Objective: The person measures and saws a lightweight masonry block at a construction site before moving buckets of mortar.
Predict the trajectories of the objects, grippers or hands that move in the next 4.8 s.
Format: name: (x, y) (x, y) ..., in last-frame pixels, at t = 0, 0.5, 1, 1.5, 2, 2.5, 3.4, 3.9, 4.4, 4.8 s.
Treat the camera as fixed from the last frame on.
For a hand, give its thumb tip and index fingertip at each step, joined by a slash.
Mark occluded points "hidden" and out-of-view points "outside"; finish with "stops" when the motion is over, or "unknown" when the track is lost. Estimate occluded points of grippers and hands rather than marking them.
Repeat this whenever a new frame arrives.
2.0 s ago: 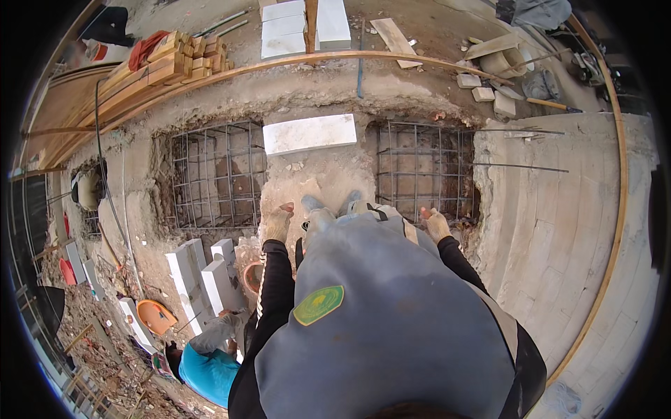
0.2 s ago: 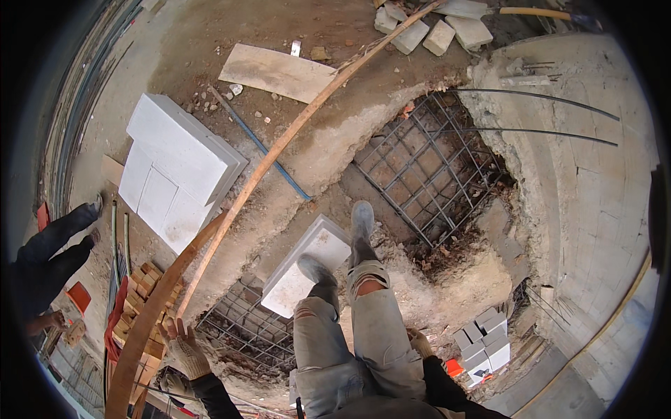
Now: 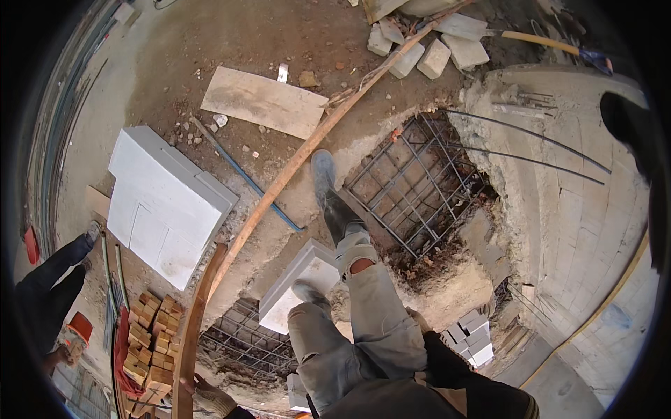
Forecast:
long white masonry block: (178, 176) (178, 176) (178, 176) (178, 176) (178, 176) (169, 175) (171, 114) (196, 106) (205, 105) (213, 97)
left hand: (182, 378)/(175, 370) (189, 381)/(198, 378) (228, 374)/(239, 367) (235, 371)/(249, 360) (235, 241)/(248, 246) (210, 235)/(232, 224) (235, 154)/(263, 146) (249, 154)/(274, 152) (255, 149)/(272, 147) (266, 143)/(280, 138)
right hand: (396, 305)/(394, 302) (390, 192)/(384, 188) (357, 80)/(354, 79) (162, 26)/(176, 31) (118, 117)/(128, 109) (114, 150)/(126, 139) (107, 119)/(118, 108) (133, 106)/(143, 96) (141, 99)/(148, 88) (155, 79)/(156, 70)

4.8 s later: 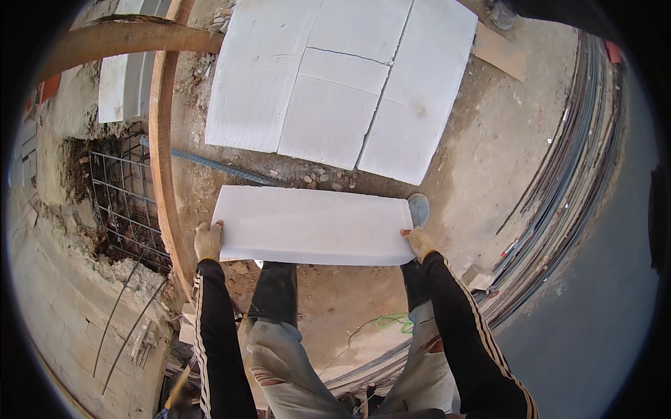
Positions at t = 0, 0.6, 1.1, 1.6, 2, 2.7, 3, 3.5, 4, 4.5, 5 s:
short white masonry block piece: (333, 108) (333, 108) (333, 108) (328, 123) (325, 146) (308, 323) (294, 331) (208, 359) (192, 362) (180, 352) (155, 329)
left hand: (219, 221)/(214, 227) (228, 221)/(217, 222) (283, 162)/(297, 147) (281, 161)/(293, 143) (305, 171)/(292, 177) (309, 330)/(279, 335) (304, 343)/(268, 341) (231, 381)/(205, 376) (210, 382)/(196, 380) (192, 375)/(188, 376) (166, 354)/(156, 356)
right hand: (403, 231)/(407, 234) (402, 243)/(413, 240) (414, 213)/(419, 201) (458, 299)/(459, 294) (466, 312)/(464, 306) (513, 252)/(506, 243) (498, 196)/(507, 147) unknown

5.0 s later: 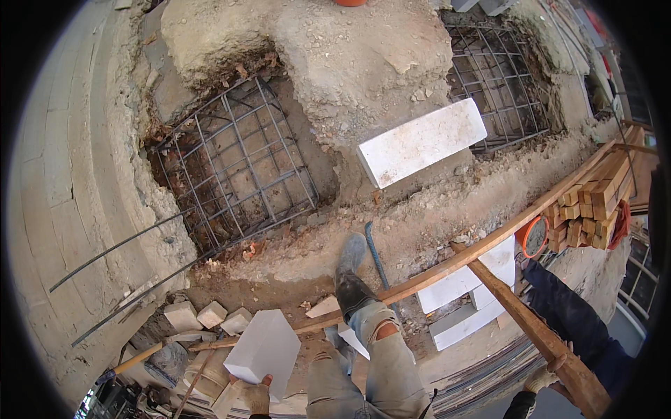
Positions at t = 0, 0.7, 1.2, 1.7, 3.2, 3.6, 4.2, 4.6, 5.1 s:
short white masonry block piece: (263, 351) (218, 235) (216, 14) hidden hidden hidden hidden hidden hidden
left hand: (269, 378)/(232, 368) (223, 269)/(176, 253) (212, 29)/(174, 36) unknown
right hand: (567, 355)/(574, 346) (537, 326)/(541, 337) (529, 148)/(534, 161) unknown

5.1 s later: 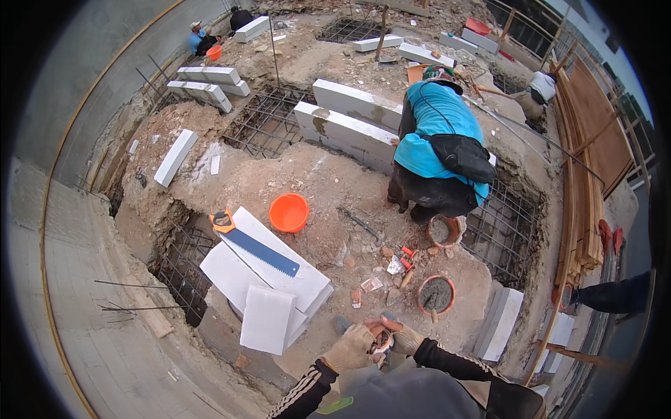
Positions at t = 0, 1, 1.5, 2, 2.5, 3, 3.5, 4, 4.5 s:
tape measure: (382, 340) (392, 351) (453, 371) (530, 361) (550, 351) (548, 300) (509, 244) (500, 221) (502, 217)
left hand: (379, 357)/(383, 327) (383, 341)/(379, 334) (398, 289)/(393, 288) (501, 305)/(491, 304) (528, 297)/(519, 295) (509, 285)/(504, 284) (511, 271)/(507, 267) (521, 261)/(518, 259) (521, 256)/(517, 255)
right hand: (384, 317)/(367, 325) (381, 360)/(391, 335) (438, 374)/(441, 354) (514, 370)/(513, 360) (545, 356)/(546, 350) (543, 302)/(544, 297) (504, 242)/(504, 241) (494, 220)/(495, 219) (496, 216)/(496, 215)

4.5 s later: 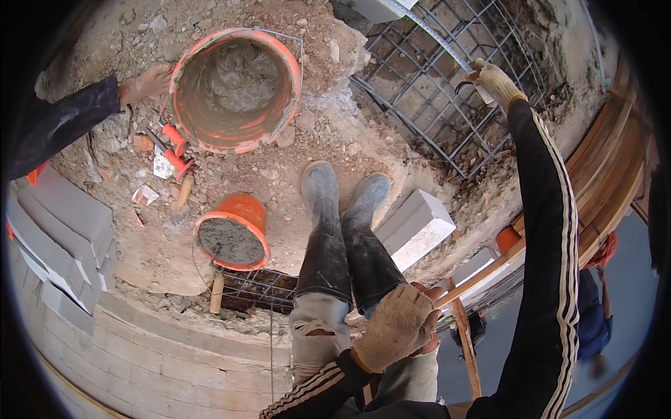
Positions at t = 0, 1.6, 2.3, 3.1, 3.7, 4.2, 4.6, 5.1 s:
tape measure: (483, 89) (468, 86) (468, 88) (462, 86) (459, 85) (458, 83) (458, 82) (472, 100)
left hand: (442, 316)/(442, 291) (432, 312)/(434, 287) (437, 308)/(437, 283) (437, 307)/(438, 282) (434, 306)/(440, 280) (434, 305)/(440, 280) (435, 305)/(439, 280) (434, 298)/(435, 274)
right hand: (467, 77)/(471, 72) (455, 72)/(459, 68) (455, 73)/(460, 67) (464, 79)/(457, 64) (448, 73)/(455, 65) (445, 69)/(454, 62) (456, 70)/(456, 63) (451, 85)/(459, 78)

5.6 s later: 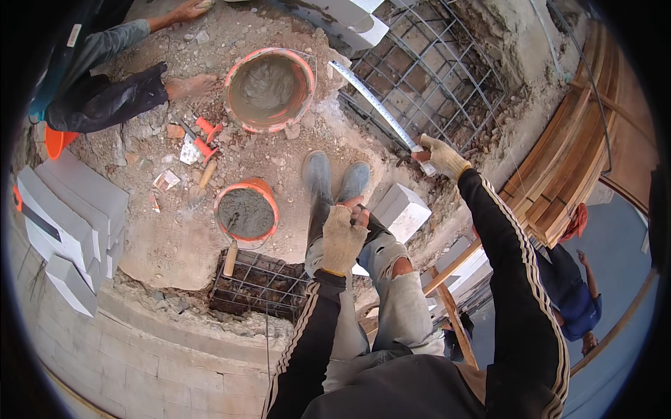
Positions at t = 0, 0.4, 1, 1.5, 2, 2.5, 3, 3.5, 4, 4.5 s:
tape measure: (425, 161) (405, 208) (411, 260) (433, 279) (361, 355) (284, 371) (226, 413) (142, 373) (104, 354) (62, 296)
left hand: (366, 216)/(360, 201) (299, 257)/(287, 247) (304, 313)/(294, 303) (286, 339)/(284, 331) (264, 384)/(257, 364) (277, 383)/(275, 369) outside/(217, 409) (155, 380)/(138, 366) (107, 356)/(92, 342) (86, 321)/(82, 315)
right hand: (412, 156)/(417, 148) (396, 208)/(393, 187) (399, 268)/(400, 245) (425, 287)/(431, 267) (364, 362)/(347, 344) (288, 379)/(275, 360) (230, 418)/(222, 401) (143, 385)/(142, 370) (98, 348)/(101, 342) (60, 297)/(63, 294)

